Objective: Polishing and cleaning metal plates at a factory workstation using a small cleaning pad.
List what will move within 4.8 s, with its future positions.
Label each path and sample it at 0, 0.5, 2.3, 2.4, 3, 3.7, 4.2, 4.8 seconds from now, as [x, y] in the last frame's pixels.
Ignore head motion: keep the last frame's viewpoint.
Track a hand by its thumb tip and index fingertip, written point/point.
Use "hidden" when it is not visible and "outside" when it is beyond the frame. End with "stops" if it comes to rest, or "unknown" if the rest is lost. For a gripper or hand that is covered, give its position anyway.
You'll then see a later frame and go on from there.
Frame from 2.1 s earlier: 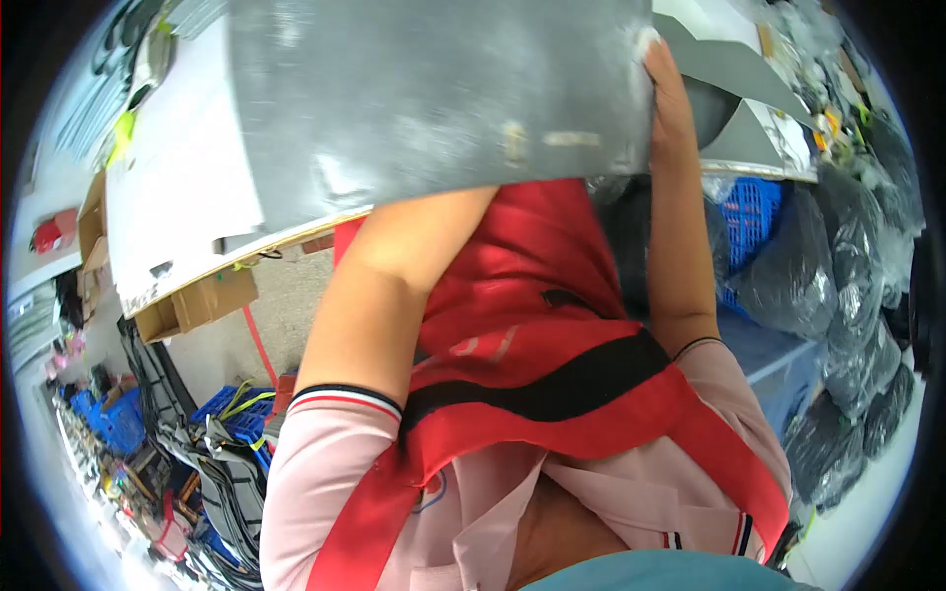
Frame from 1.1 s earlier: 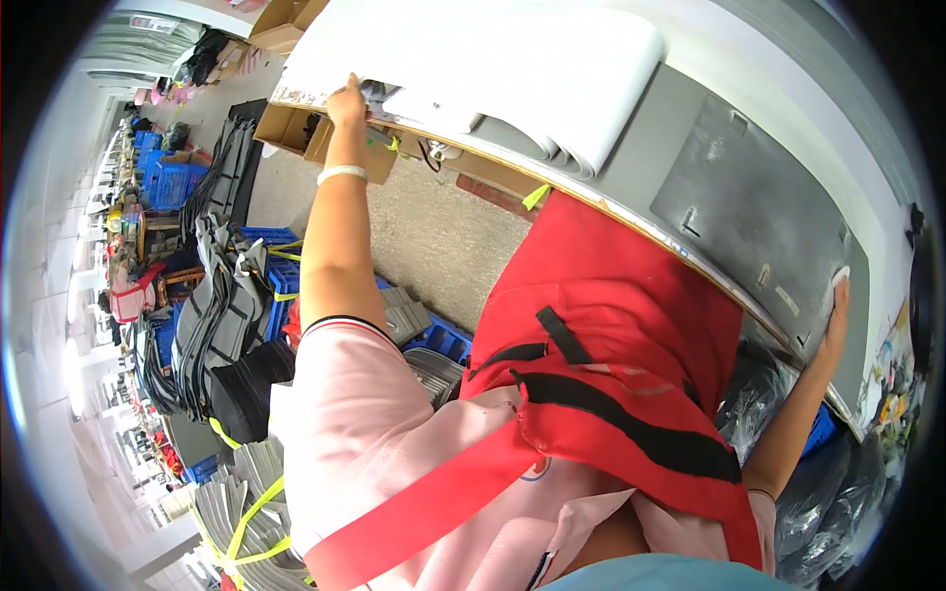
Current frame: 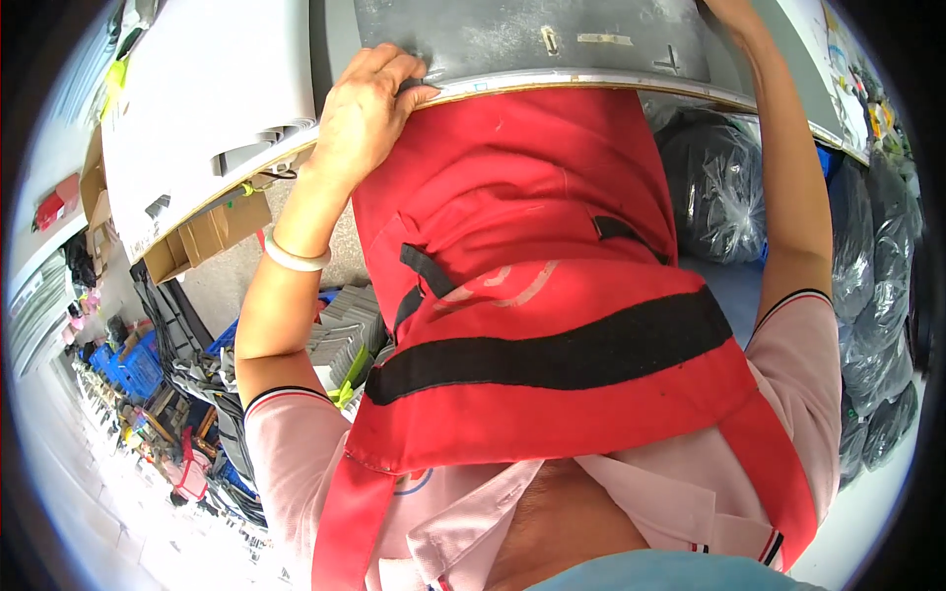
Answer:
gray metal plate with slots: [532, 18] [527, 25] [516, 0] stops
small round white pad: hidden hidden [661, 26] [661, 34] [691, 56] [693, 23] [682, 66] outside
left hand: [431, 93]/[416, 73] [431, 92]/[410, 82] [569, 14]/outside [559, 11]/outside [576, 13]/outside [577, 11]/outside [578, 15]/outside [579, 9]/outside
right hand: outside outside [674, 25]/[669, 19] [663, 38]/[659, 31] [687, 57]/[688, 47] [688, 20]/[685, 5] [677, 67]/[674, 56] [677, 1]/[679, 0]

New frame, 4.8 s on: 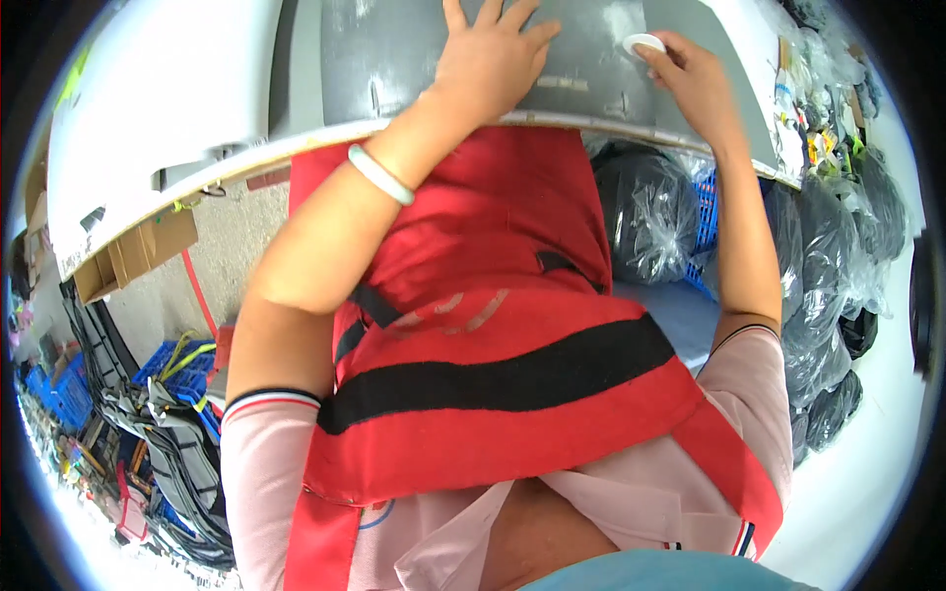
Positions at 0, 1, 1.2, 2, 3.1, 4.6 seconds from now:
small round white pad: [643, 44] outside outside outside [414, 70] [663, 6]
left hand: [544, 49]/[555, 15] [537, 58]/[549, 32] [541, 56]/[554, 30] [556, 61]/[566, 28] [570, 66]/[576, 25] [545, 46]/[557, 23]
right hand: [639, 47]/[640, 46] outside outside outside [395, 67]/[409, 58] [654, 7]/[652, 7]

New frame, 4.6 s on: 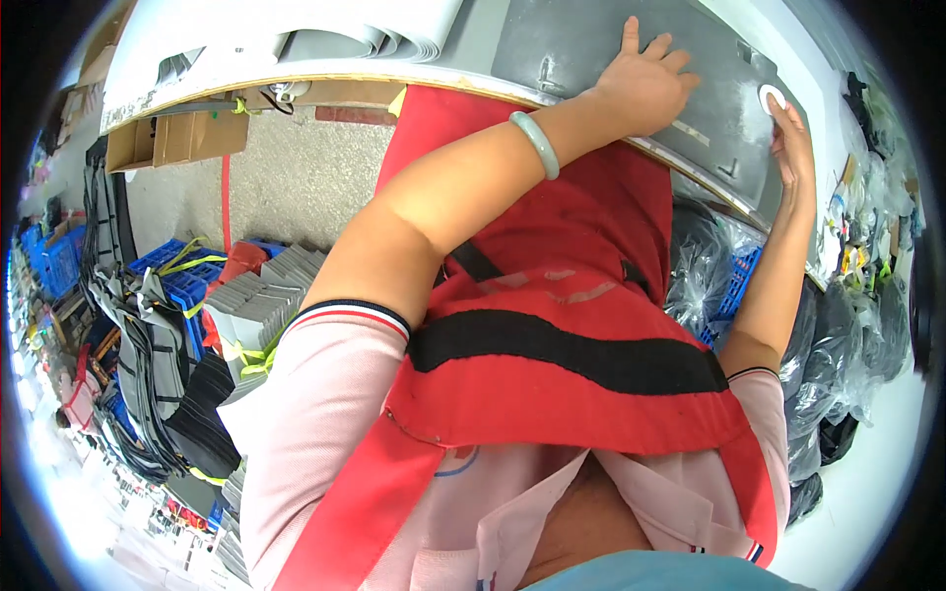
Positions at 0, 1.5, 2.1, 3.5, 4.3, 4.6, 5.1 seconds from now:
gray metal plate with slots: [650, 66] [666, 37] [669, 27] [751, 85] [743, 125] [689, 87] [657, 70]
small round white pad: [772, 99] [765, 93] [790, 108] [826, 191] [824, 221] [806, 147] [771, 120]
long gray sheet with white backing: [783, 185] [783, 185] [783, 185] [799, 220] outside outside outside
left hand: [679, 94]/[693, 79] [658, 143]/[658, 133] [656, 127]/[648, 114] [783, 95]/[787, 92] unknown
right hand: [765, 97]/[762, 95] [765, 100]/[754, 85] [753, 16]/outside [814, 182]/[807, 159] [805, 185]/[794, 165] [793, 140]/[784, 127] [760, 115]/[757, 113]

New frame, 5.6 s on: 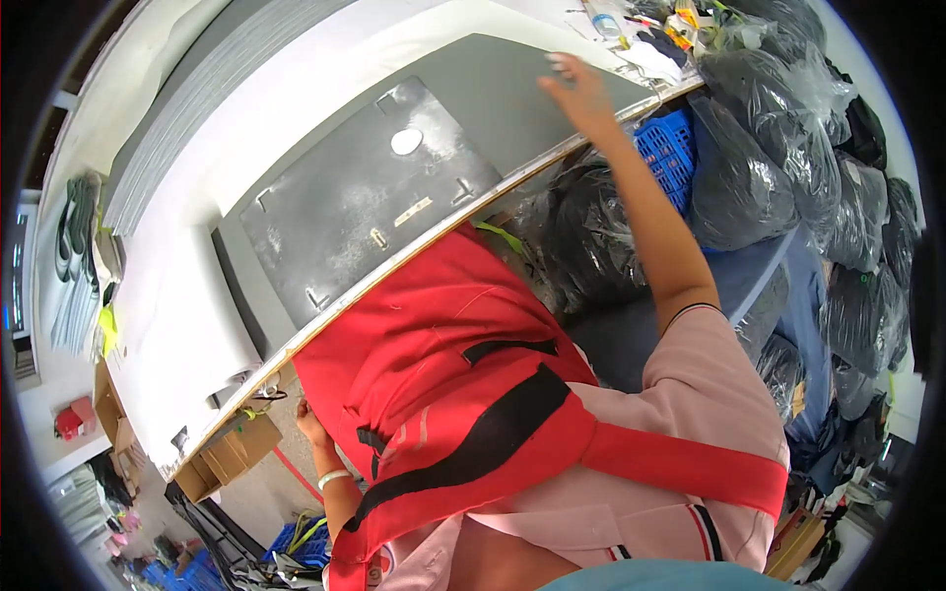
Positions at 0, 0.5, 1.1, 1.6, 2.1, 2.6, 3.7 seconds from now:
crumpled white cloth: [650, 62] [650, 62] [650, 62] [650, 62] [655, 58] [670, 28] [636, 22]
left hand: [309, 393]/[311, 387] [333, 419]/[332, 414] [353, 424]/[350, 418] [343, 399]/[336, 395] [337, 399]/[334, 389] [348, 406]/[348, 386] [373, 413]/[367, 419]
right hand: [538, 83]/[548, 59] [637, 76]/[598, 69] [638, 97]/[632, 110] [679, 53]/[662, 60] [649, 56]/[657, 46] [668, 32]/[676, 30] [638, 16]/[657, 11]

